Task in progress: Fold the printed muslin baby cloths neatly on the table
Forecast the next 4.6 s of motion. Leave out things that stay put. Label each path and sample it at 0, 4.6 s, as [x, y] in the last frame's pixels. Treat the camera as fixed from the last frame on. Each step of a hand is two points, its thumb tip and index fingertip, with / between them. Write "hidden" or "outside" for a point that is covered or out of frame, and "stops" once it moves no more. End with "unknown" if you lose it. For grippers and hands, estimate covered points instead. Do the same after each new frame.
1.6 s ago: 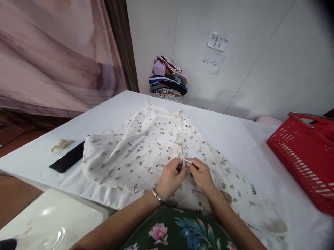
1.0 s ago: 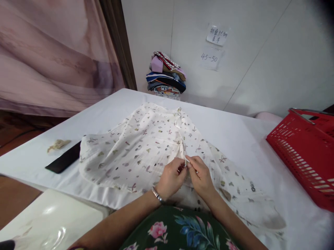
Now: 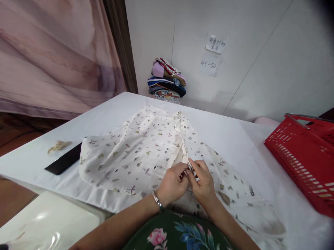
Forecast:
white printed muslin garment: [162, 151] [212, 155]
left hand: [185, 176]/[190, 175] [173, 100]/[166, 106]

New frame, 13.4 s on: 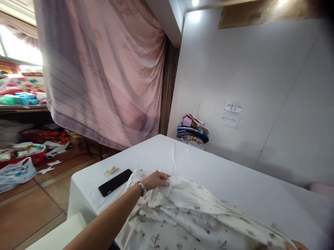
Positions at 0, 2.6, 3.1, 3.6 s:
white printed muslin garment: [193, 219] [203, 209] [204, 209] [208, 231]
left hand: [170, 186]/[170, 185] [170, 161]/[170, 159] [166, 162]/[168, 161] [157, 165]/[158, 162]

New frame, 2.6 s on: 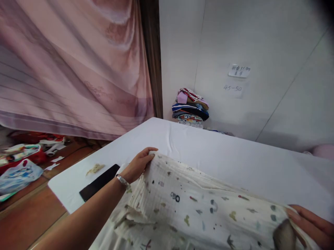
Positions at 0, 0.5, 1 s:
white printed muslin garment: [201, 212] [202, 212] outside
left hand: [156, 155]/[158, 152] [150, 158]/[154, 155] [135, 167]/[137, 162]

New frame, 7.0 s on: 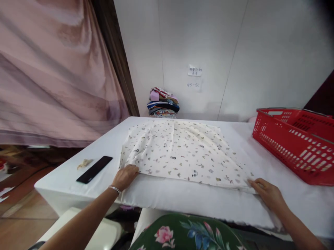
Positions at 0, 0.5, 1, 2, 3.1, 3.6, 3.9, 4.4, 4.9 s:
white printed muslin garment: [180, 154] [178, 154] [181, 153] [182, 147] [181, 150] [181, 150] [181, 150] [170, 145] [150, 136]
left hand: [137, 172]/[137, 174] [135, 174]/[135, 176] [138, 165]/[137, 163] [176, 142]/[176, 141] [168, 177]/[173, 170] [169, 184]/[173, 177] [155, 184]/[159, 180] [119, 162]/[119, 160] [129, 167]/[123, 164]
right hand: [251, 181]/[255, 187] [251, 186]/[252, 190] [255, 186]/[260, 193] [218, 132]/[220, 132] [243, 161]/[244, 158] unknown

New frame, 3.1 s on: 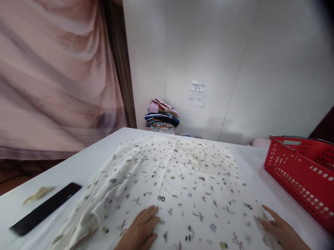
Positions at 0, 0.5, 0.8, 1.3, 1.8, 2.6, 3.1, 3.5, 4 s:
white printed muslin garment: [172, 187] [172, 187] [172, 187] [160, 181] [138, 160] [157, 179] [163, 181] [162, 163] [145, 176]
left hand: [151, 233]/[160, 220] [151, 249]/[158, 235] outside/[135, 240] [84, 201]/[87, 196] [99, 206]/[95, 198] [101, 188]/[104, 190] [119, 198]/[124, 196] [121, 199]/[121, 201] [80, 207]/[86, 197]

